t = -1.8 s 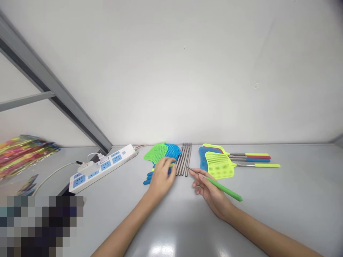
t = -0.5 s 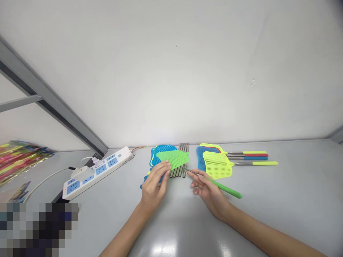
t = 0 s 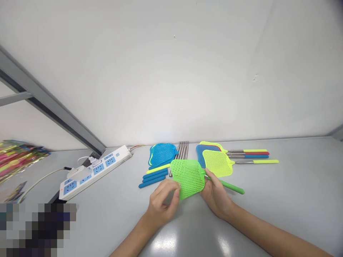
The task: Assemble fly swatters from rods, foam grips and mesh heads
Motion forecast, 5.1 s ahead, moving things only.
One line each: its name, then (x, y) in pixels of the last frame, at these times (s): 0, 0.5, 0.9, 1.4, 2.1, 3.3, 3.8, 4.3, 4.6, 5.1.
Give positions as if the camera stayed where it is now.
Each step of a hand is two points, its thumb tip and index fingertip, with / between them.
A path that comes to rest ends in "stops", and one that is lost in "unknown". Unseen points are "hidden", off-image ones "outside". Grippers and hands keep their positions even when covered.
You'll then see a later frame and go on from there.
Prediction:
green mesh swatter head: (188, 177) (185, 175) (181, 174) (171, 171) (172, 173) (172, 177) (161, 182) (148, 189) (147, 184) (152, 182)
metal rod with green foam grip: (219, 181) (218, 183) (217, 181) (221, 174) (220, 173) (220, 171) (209, 182) (208, 193) (207, 194) (209, 192)
left hand: (176, 193)/(182, 191) (182, 183)/(179, 173) (179, 179)/(181, 176) (167, 174)/(169, 174) (167, 175)/(169, 174) (168, 178)/(172, 177) unknown
right hand: (208, 168)/(193, 167) (205, 169)/(192, 166) (204, 172)/(196, 165) (213, 169)/(205, 170) (214, 168)/(205, 170) (211, 170)/(204, 173) (200, 180)/(190, 182) (199, 189)/(185, 192) (199, 187)/(188, 201) (201, 184)/(196, 202)

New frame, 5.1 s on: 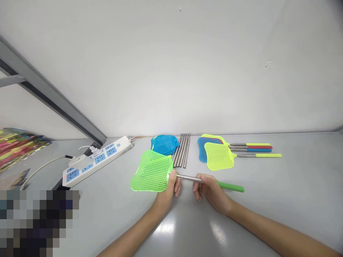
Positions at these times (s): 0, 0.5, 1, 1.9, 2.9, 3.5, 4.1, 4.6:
green mesh swatter head: (153, 171) (154, 179) (150, 183) (151, 177) stops
left hand: (178, 171)/(176, 189) (179, 176)/(179, 194) (181, 178)/(184, 196) (173, 172)/(183, 184) (179, 171)/(185, 186) (175, 170)/(178, 184) stops

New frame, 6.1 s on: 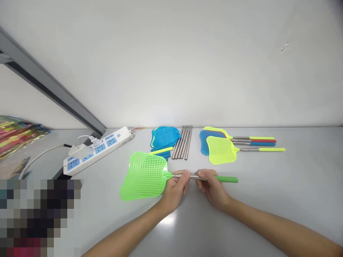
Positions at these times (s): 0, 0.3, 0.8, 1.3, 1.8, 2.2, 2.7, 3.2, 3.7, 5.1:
green mesh swatter head: (145, 176) (146, 176) (147, 176) (148, 177) (147, 176) (151, 179) (159, 172) (163, 175) (162, 174) (149, 169)
metal rod with green foam grip: (206, 178) (207, 178) (208, 178) (207, 176) (206, 176) (211, 176) (217, 174) (219, 181) (220, 180) (219, 172)
left hand: (188, 171)/(183, 191) (189, 171)/(183, 190) (188, 171)/(184, 191) (188, 169)/(183, 189) (186, 169)/(181, 188) (186, 169)/(186, 187) (186, 167)/(184, 183) (188, 170)/(187, 191) (187, 169)/(186, 191) (177, 163)/(179, 180)
right hand: (199, 173)/(203, 189) (200, 172)/(205, 188) (202, 173)/(206, 188) (202, 172)/(209, 186) (201, 170)/(210, 188) (206, 170)/(215, 185) (208, 168)/(215, 183) (196, 172)/(204, 189) (197, 172)/(205, 189) (202, 167)/(212, 181)

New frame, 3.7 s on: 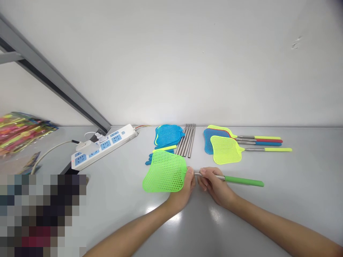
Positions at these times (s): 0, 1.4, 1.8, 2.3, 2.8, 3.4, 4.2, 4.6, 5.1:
green mesh swatter head: (166, 171) (154, 166) (144, 180) (147, 177) (145, 167) (138, 171) (133, 181) (132, 185) (132, 186)
metal rod with green foam grip: (225, 178) (223, 171) (219, 181) (220, 175) (221, 171) (216, 172) (211, 175) stops
left hand: (192, 167)/(189, 189) (182, 161)/(183, 177) (198, 169)/(194, 190) (192, 163)/(188, 184) (184, 157)/(180, 176) (193, 163)/(187, 181) (194, 164)/(189, 186) (192, 164)/(188, 185) (196, 167)/(191, 187)
right hand: (201, 170)/(209, 187) (206, 165)/(216, 180) (198, 174)/(206, 194) (200, 170)/(212, 187) (208, 165)/(220, 182) (204, 167)/(213, 184) (200, 171)/(210, 188) (201, 170)/(212, 187) (202, 168)/(212, 187)

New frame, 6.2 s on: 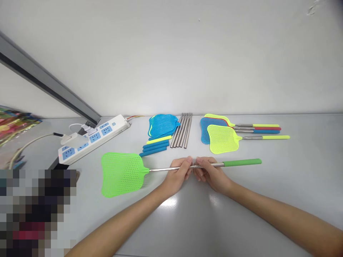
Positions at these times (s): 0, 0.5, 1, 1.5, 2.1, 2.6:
green mesh swatter head: (123, 173) (123, 173) (123, 173) (124, 173) (124, 173) (120, 185)

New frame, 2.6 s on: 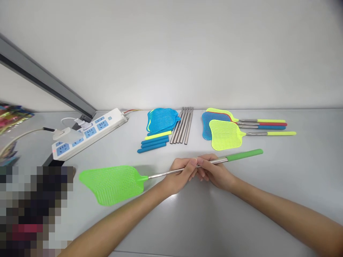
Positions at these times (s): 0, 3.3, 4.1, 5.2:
green mesh swatter head: (115, 184) (100, 202) (101, 195) (112, 187)
metal rod with green foam grip: (207, 164) (195, 157) (198, 166) (209, 170)
left hand: (196, 158)/(192, 179) (180, 153)/(181, 174) (193, 160)/(189, 182) (202, 164)/(194, 187)
right hand: (196, 159)/(204, 177) (203, 173)/(210, 174) (191, 157)/(199, 176) (201, 164)/(209, 180)

